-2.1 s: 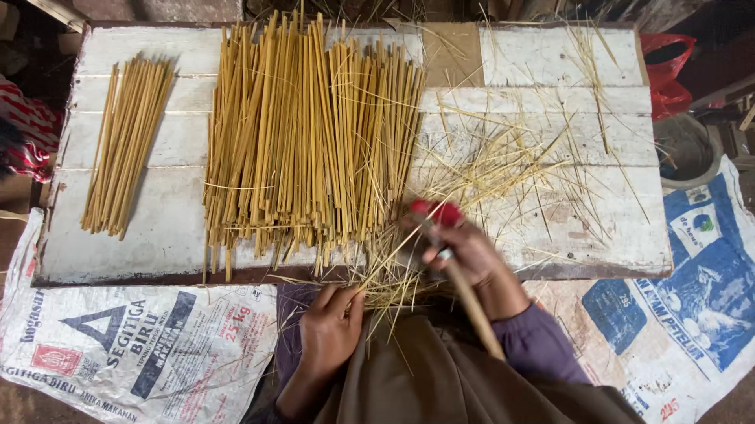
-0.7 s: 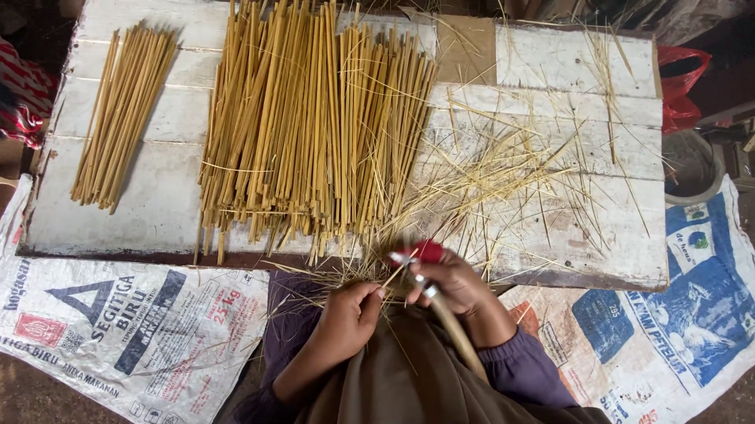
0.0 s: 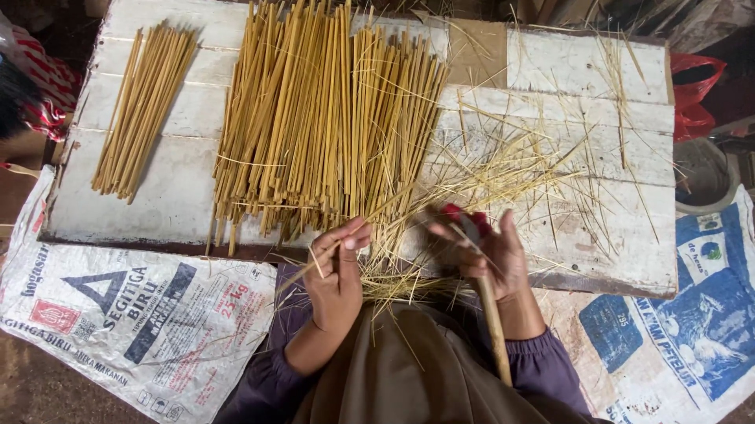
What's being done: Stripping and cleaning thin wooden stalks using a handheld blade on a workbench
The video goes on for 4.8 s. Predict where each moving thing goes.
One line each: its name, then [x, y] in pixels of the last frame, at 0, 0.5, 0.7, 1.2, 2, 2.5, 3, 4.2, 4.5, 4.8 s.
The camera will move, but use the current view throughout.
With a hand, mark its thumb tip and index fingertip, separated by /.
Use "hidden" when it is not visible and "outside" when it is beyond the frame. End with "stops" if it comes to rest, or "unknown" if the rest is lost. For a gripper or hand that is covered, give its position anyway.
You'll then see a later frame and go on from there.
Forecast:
wooden-handled knife: [487, 300] [470, 296] [431, 316] [442, 307] [436, 312] [472, 287] [496, 261] [484, 276] [477, 287] [437, 311]
thin bamboo stick: [348, 237] [391, 258] [379, 276] [387, 270] [383, 276] [409, 256] [408, 252] [415, 260] [404, 259] [377, 276]
left hand: [350, 242]/[357, 231] [370, 292]/[358, 253] [376, 285]/[379, 276] [372, 292]/[374, 279] [374, 293]/[379, 287] [371, 300]/[373, 300] [367, 298]/[375, 284] [361, 307]/[369, 301] [363, 305]/[366, 298] [362, 297]/[363, 294]
right hand: [512, 209]/[448, 210] [447, 233]/[452, 246] [401, 274]/[387, 262] [412, 262]/[394, 230] [404, 273]/[385, 243] [442, 232]/[431, 211] [476, 198]/[468, 183] [455, 215]/[435, 199] [451, 223]/[441, 207] [401, 264]/[383, 239]

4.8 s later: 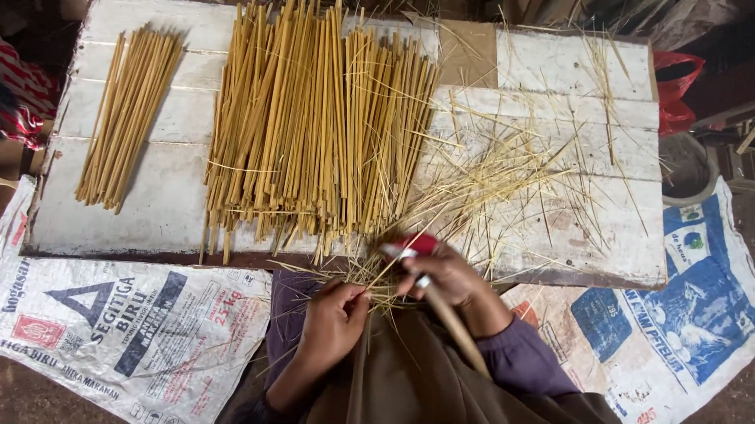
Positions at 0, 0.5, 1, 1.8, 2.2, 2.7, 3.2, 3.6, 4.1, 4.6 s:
wooden-handled knife: [441, 309] [473, 281] [474, 282] [426, 311] [430, 315] [464, 300] [440, 314] [505, 267] [463, 287] [422, 308]
thin bamboo stick: [380, 274] [394, 259] [387, 260] [361, 283] [348, 299] [308, 318] [384, 278] [416, 249] [391, 261] [368, 268]
left hand: [365, 296]/[366, 293] [359, 296]/[359, 294] [351, 292]/[351, 290] [366, 284]/[368, 276] [367, 287]/[368, 283] [340, 278]/[345, 278] [376, 299]/[378, 295] [347, 318]/[350, 314] [358, 294]/[363, 290] [364, 275]/[367, 268]
right hand: [404, 262]/[385, 237] [448, 225]/[432, 211] [445, 225]/[438, 223] [392, 276]/[373, 252] [396, 277]/[377, 260] [497, 209]/[410, 212] [406, 262]/[385, 253] [483, 205]/[470, 195] [430, 240]/[411, 219] [382, 269]/[367, 257]

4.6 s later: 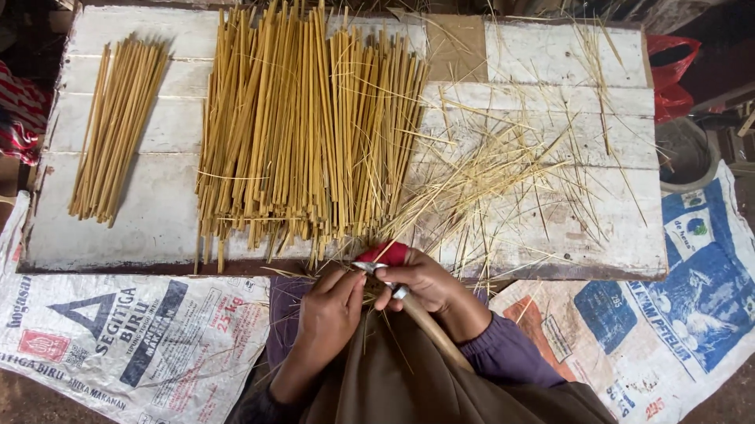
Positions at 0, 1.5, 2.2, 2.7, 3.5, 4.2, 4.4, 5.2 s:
wooden-handled knife: [419, 313] [329, 198] [435, 286] [461, 301] [460, 310] [464, 310] [472, 312] [484, 288]
thin bamboo stick: [363, 274] [113, 167] hidden hidden hidden hidden hidden hidden
thin bamboo stick: hidden hidden hidden hidden [319, 111] [333, 133] [341, 186] [421, 238]
bunch of bamboo shavings: [376, 285] [376, 285] [376, 285] [376, 285] [376, 285] [376, 285] [376, 285] [398, 285]
left hand: [360, 281]/[363, 275] [121, 213]/[100, 214] [132, 176]/[63, 169] [338, 173]/[333, 177] [338, 190]/[329, 183] [341, 223]/[341, 213] [334, 257]/[332, 242] [366, 297]/[373, 273]
right hand: [378, 275]/[362, 263] [270, 141]/[244, 126] [409, 234]/[394, 220] [436, 251]/[424, 232] [432, 262]/[422, 243] [439, 263]/[429, 245] [447, 260]/[437, 238] [456, 220]/[451, 201]

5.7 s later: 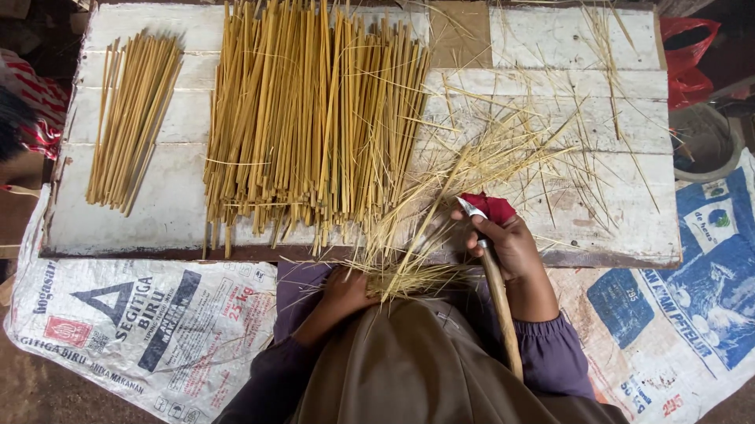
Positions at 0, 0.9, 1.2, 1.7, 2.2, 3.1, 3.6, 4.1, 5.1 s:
wooden-handled knife: [495, 283] [500, 251] [480, 207] [728, 230] [613, 226] [583, 234] [549, 261] [487, 279] [453, 294]
thin bamboo stick: [432, 214] [438, 227] [466, 215] [707, 209] [597, 212] [499, 183] [442, 167] [409, 204] [424, 219]
bunch of bamboo shavings: [403, 273] [425, 286] [459, 277] [542, 105] outside [516, 0] hidden hidden hidden
left hand: [384, 303]/[366, 279] [365, 292]/[384, 285] [404, 267]/[421, 269] [476, 129]/[490, 120] [590, 217]/[557, 206] [391, 16]/[386, 7] [421, 188]/[424, 180] [359, 259]/[365, 245] [381, 271]/[381, 263]
right hand: [472, 216]/[467, 201] [474, 231]/[477, 203] [458, 207]/[460, 172] [697, 196]/[712, 177] [595, 198]/[598, 201] [560, 206]/[548, 213] [562, 215]/[513, 254] [466, 231]/[451, 216] [413, 244]/[397, 228]

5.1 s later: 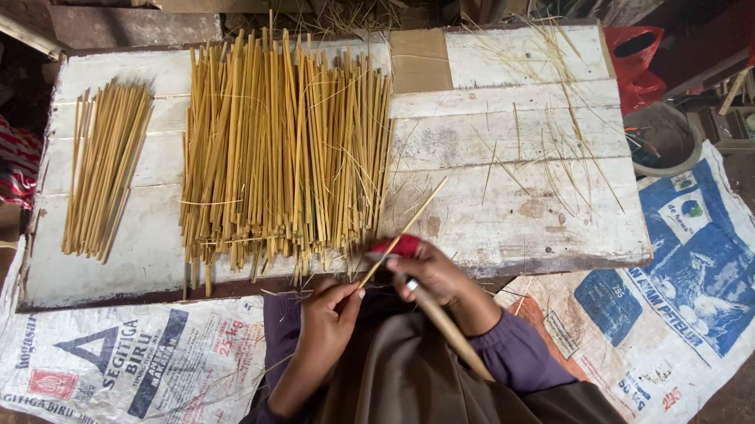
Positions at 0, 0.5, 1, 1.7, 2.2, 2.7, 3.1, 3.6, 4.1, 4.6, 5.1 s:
wooden-handled knife: [432, 311] [432, 303] [449, 303] [526, 246] [423, 313] [418, 321] [469, 285] [450, 297] [446, 292] [453, 281] [474, 271]
thin bamboo stick: [399, 238] [403, 239] [404, 243] [401, 259] [403, 242] [406, 242] [406, 245] [406, 243] [420, 222] [404, 244] [403, 249]
left hand: [360, 294]/[360, 285] [364, 296]/[369, 291] [363, 297]/[367, 290] [357, 317]/[361, 308] [366, 294]/[370, 282] [366, 295]/[370, 291] [364, 302]/[364, 297] [364, 299]/[365, 297] [371, 288]/[374, 280] [360, 299]/[361, 297] [358, 302]/[360, 298]
right hand: [388, 265]/[372, 250] [392, 263]/[376, 250] [406, 254]/[389, 241] [514, 173]/[507, 155] [386, 277]/[372, 267] [376, 290]/[365, 280] [436, 231]/[434, 189] [423, 247]/[424, 248] [403, 250]/[392, 243] [421, 231]/[412, 220] [442, 217]/[432, 204]

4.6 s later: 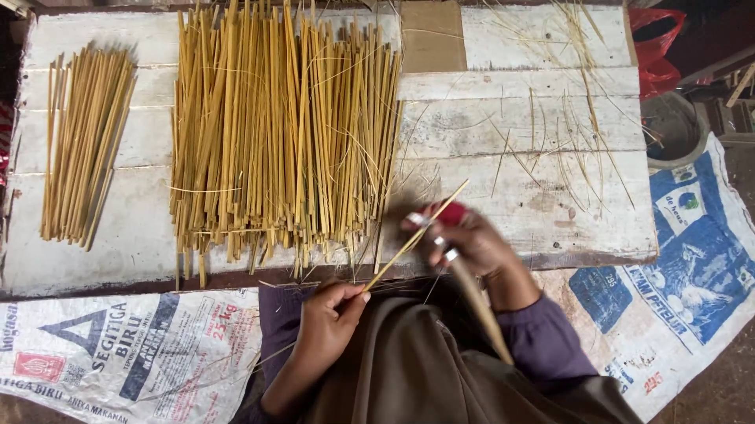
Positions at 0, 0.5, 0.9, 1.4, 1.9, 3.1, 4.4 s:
wooden-handled knife: [465, 283] [486, 271] [456, 294] [454, 307] [464, 309] [480, 277] [492, 286]
thin bamboo stick: [412, 240] [410, 245] [411, 239] [415, 243] [423, 246] [420, 241] [405, 269]
left hand: [365, 297]/[366, 294] [363, 300]/[364, 296] [365, 290]/[365, 287] [366, 296]/[367, 290] [369, 298]/[370, 292] [372, 290]/[370, 282] [399, 276]/[401, 274]
right hand: [432, 229]/[423, 217] [455, 215]/[444, 200] [418, 245]/[409, 231] [414, 258]/[401, 252] [426, 257]/[416, 248] [454, 219]/[435, 198] [461, 226]/[443, 200]

